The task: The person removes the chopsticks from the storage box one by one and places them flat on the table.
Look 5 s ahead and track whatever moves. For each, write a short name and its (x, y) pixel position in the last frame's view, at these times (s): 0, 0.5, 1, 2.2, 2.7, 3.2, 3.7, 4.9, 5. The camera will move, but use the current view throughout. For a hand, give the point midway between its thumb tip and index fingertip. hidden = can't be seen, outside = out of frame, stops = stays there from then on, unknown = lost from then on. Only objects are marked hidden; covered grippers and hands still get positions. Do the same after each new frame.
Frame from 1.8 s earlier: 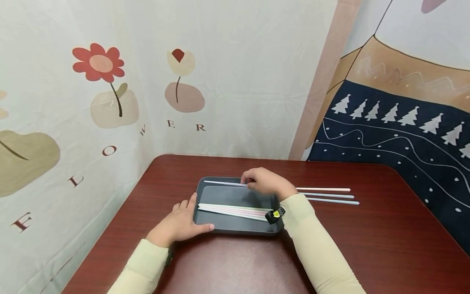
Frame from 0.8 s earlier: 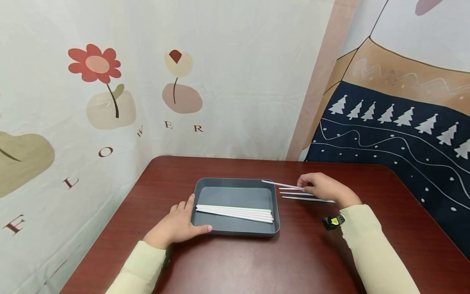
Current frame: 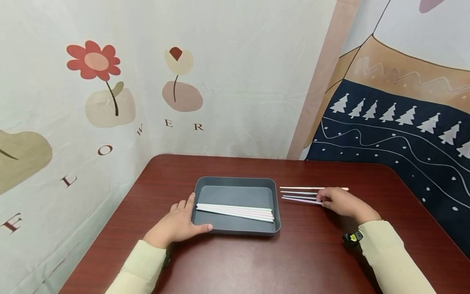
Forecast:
right hand: (315, 204) (317, 205) (317, 206) (270, 189) (245, 192) (231, 199) (227, 204) stops

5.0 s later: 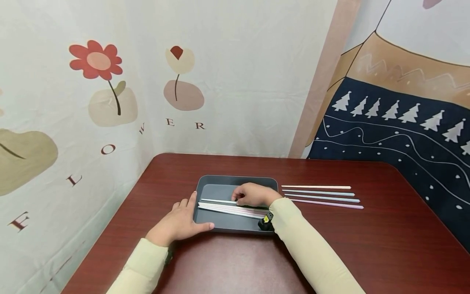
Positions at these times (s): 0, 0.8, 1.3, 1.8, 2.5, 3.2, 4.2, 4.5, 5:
pale green chopstick: (236, 203) (236, 202) (235, 197) (234, 193) (246, 190) (286, 191) (320, 201) (326, 206) (326, 208)
right hand: (228, 203) (228, 202) (229, 199) (228, 193) (241, 191) (280, 192) (313, 201) (319, 206) (319, 209)

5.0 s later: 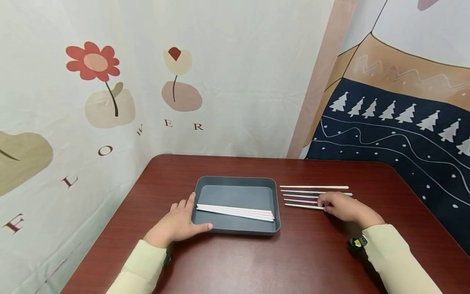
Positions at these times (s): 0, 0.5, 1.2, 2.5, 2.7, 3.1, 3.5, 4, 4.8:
right hand: (317, 209) (317, 210) (313, 207) (238, 195) (235, 197) (228, 201) (227, 206) stops

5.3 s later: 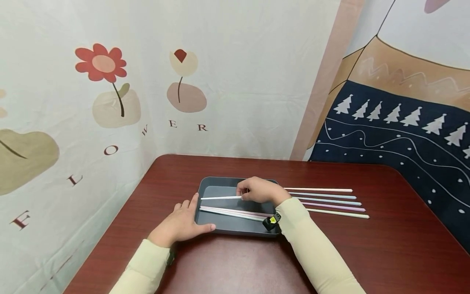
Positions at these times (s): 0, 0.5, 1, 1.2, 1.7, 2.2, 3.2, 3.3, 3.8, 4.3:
cream white chopstick: (239, 197) (247, 193) (272, 193) (284, 195) (315, 202) (330, 215) (331, 220) stops
right hand: (234, 198) (243, 194) (268, 194) (279, 196) (309, 204) (324, 216) (324, 220) (324, 220) (311, 209) (270, 199)

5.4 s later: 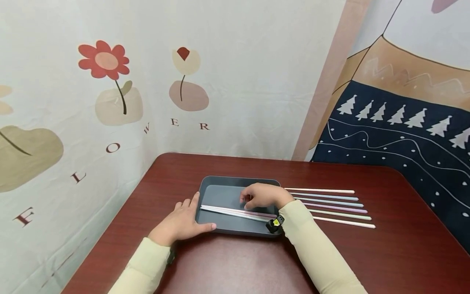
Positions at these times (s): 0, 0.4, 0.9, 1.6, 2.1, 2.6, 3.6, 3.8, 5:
pink chopstick: (239, 211) (239, 211) (241, 206) (241, 204) (242, 197) (255, 196) (300, 204) (308, 206) (334, 226)
right hand: (237, 208) (235, 211) (236, 208) (236, 206) (239, 198) (253, 196) (297, 205) (303, 207) (329, 227)

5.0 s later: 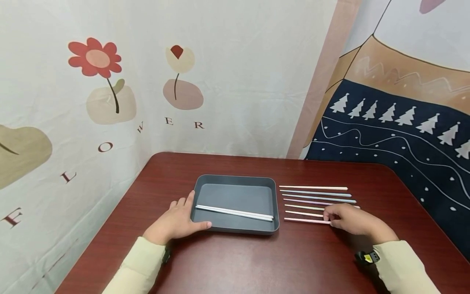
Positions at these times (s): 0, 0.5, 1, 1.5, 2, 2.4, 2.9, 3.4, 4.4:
right hand: (322, 224) (324, 224) (323, 224) (301, 211) (258, 199) (237, 200) (227, 210) (228, 208) (228, 205)

